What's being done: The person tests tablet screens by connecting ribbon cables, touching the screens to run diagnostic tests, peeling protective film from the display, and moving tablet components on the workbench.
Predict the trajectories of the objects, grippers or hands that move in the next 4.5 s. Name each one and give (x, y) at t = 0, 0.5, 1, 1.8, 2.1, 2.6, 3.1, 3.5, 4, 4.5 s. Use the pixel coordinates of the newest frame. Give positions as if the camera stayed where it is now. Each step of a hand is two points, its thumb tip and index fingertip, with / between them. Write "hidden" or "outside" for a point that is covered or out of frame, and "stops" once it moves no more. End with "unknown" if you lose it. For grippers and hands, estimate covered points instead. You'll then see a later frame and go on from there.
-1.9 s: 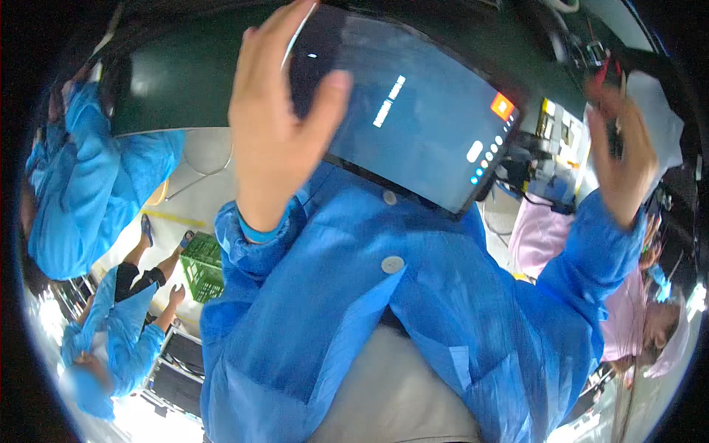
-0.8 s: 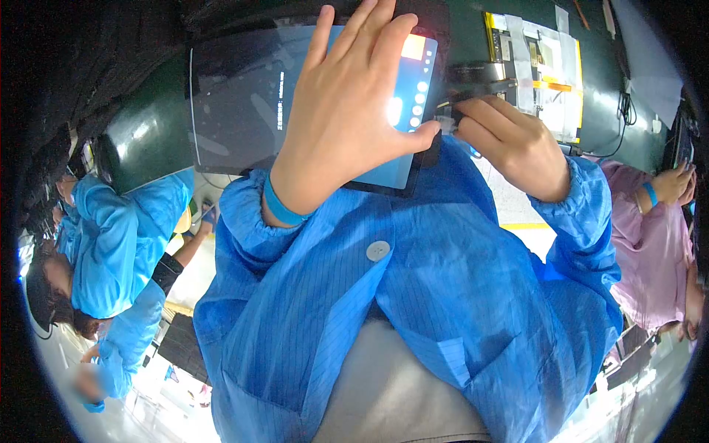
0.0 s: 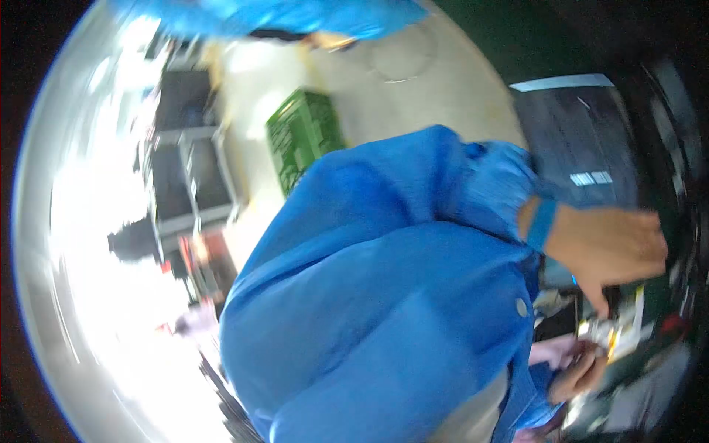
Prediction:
tablet screen assembly: (582, 177) (580, 180) (581, 197) (586, 200) (580, 195) (578, 189) (578, 189) (578, 189) (578, 189) (570, 188)
left hand: (600, 312)/(654, 272) (627, 257)/(654, 181) (598, 112)/(606, 85) (600, 146)/(606, 94) (577, 120)/(588, 78) (536, 54)/(545, 40) (518, 44)/(525, 27) (523, 52)/(529, 32) (604, 252)/(658, 209) (591, 287)/(644, 261)
right hand: (593, 353)/(588, 341) (589, 345)/(580, 339) (582, 326)/(588, 325) (583, 314)/(591, 313) (585, 318)/(592, 319) unknown

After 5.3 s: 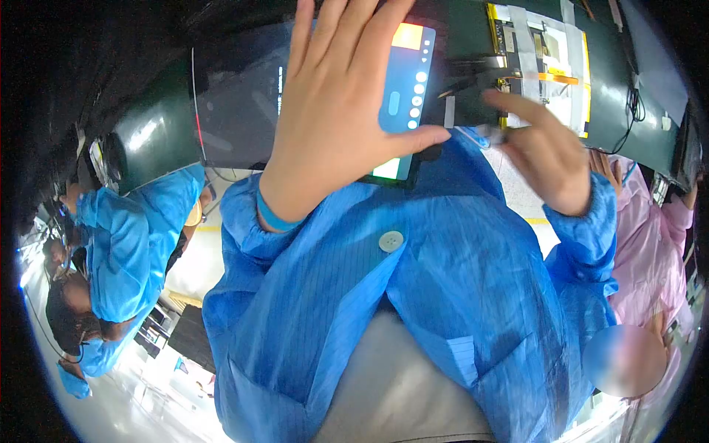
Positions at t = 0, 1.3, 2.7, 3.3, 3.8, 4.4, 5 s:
tablet screen assembly: (308, 102) (251, 195) (251, 195) (251, 195) (223, 209) (197, 232) (203, 214)
white cable with small connector: (485, 135) hidden (422, 186) (422, 186) (422, 186) hidden hidden
left hand: (433, 101)/(423, 17) (289, 315)/(223, 139) (479, 125)/(497, 119) (456, 104)/(503, 87) (334, 209)/(238, 82) (207, 251)/(196, 259) (153, 216)/(155, 127)
right hand: (507, 140)/(516, 135) (530, 65)/(490, 62) (523, 154)/(504, 137) (520, 158)/(498, 142) (449, 206)/(424, 181) (378, 300)/(314, 300) (346, 238)/(277, 245)

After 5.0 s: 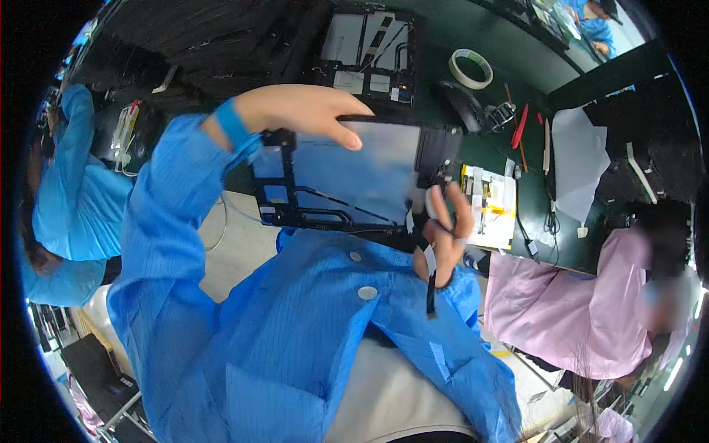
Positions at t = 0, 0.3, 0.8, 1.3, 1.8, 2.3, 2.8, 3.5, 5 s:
tablet screen assembly: (354, 179) (359, 176) (356, 174) (356, 171) (338, 150) (338, 150) (338, 150) (338, 150) (512, 23)
red marker pen: (520, 126) (520, 126) (520, 126) (520, 126) (565, 139) (489, 269) (483, 261) (527, 160) (505, 159)
left hand: (356, 152)/(367, 124) (372, 147)/(389, 121) (297, 221)/(277, 146) (300, 218)/(282, 134) (285, 201)/(258, 104) (359, 237)/(411, 121) (371, 227)/(428, 130) (312, 124)/(301, 90) (354, 19)/outside
right hand: (428, 223)/(435, 191) (397, 209)/(399, 175) (475, 185)/(473, 155) (534, 116)/(537, 114) (559, 141)/(549, 134) (431, 211)/(439, 220) (426, 195)/(434, 205) (527, 152)/(535, 138) (588, 78)/(578, 73)

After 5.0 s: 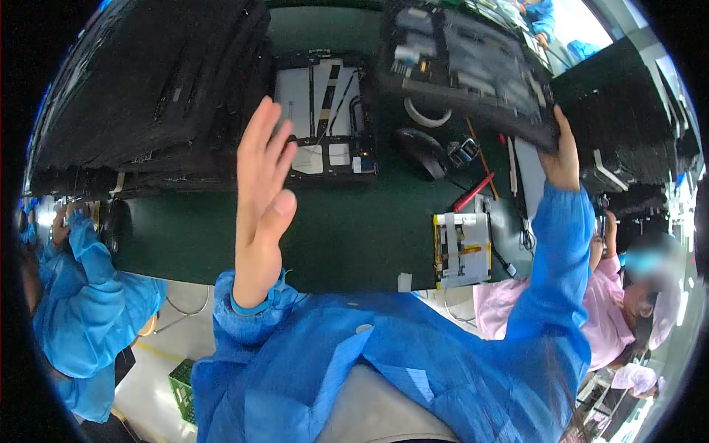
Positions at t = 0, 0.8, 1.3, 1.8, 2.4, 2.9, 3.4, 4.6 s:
tablet screen assembly: (471, 64) (412, 46) stops
tablet screen assembly: (321, 113) (321, 113) (321, 113) (322, 113) (353, 97) (399, 223) (343, 252) (336, 262)
left hand: (289, 194)/(263, 103) (321, 201)/(299, 151) (300, 198)/(266, 162) (284, 185)/(260, 159) (307, 166)/(294, 143) (359, 309)/(383, 291) (348, 315)/(368, 316) (268, 287)/(241, 228)
right hand: (555, 108)/(543, 103) (474, 126)/(460, 114) (459, 116)/(453, 104) (386, 115)/(377, 118) (400, 82)/(384, 94) (466, 197)/(452, 172) (356, 216)/(346, 199) (312, 290)/(301, 256)

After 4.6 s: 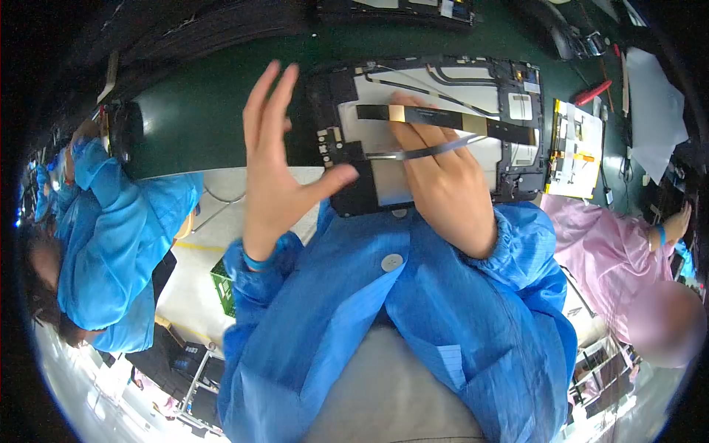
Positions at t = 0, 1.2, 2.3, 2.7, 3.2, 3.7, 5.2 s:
tablet screen assembly: (430, 133) (528, 130) (446, 131) (466, 118) (483, 116) (498, 129) (478, 127)
left hand: (344, 162)/(304, 73) (561, 281)/(640, 166) (490, 205)/(540, 147) (505, 208)/(533, 175) (536, 206)/(545, 180) (578, 139)/(566, 133) (555, 135)/(551, 133)
right hand: (408, 167)/(397, 118) (586, 183)/(567, 82) (542, 163)/(546, 126) (568, 152)/(578, 117) (584, 163)/(588, 136) (589, 170)/(603, 151) (581, 165)/(586, 149)

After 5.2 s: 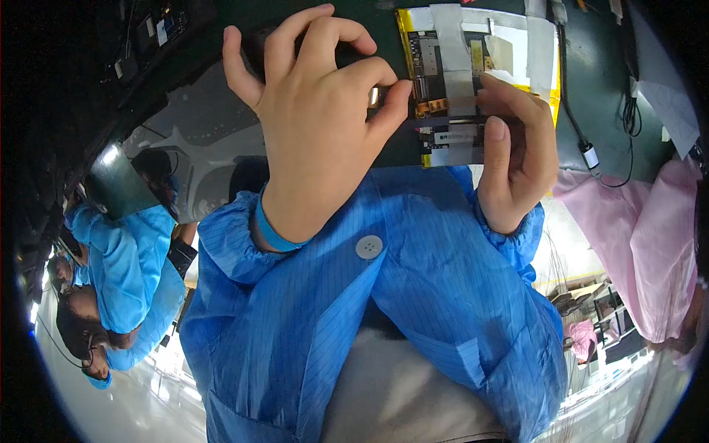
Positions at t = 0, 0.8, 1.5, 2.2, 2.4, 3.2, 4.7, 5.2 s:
left hand: (394, 74)/(375, 79) (401, 79)/(383, 88) (467, 158)/(483, 141) (418, 114)/(417, 111) (408, 109)/(406, 108) (416, 113)/(413, 106) (129, 319)/(73, 274) unknown
right hand: (485, 114)/(489, 81) (457, 127)/(451, 99) (489, 142)/(515, 107) (483, 130)/(486, 110) (467, 138)/(463, 113) (459, 147)/(453, 110) (531, 76)/(526, 42) unknown

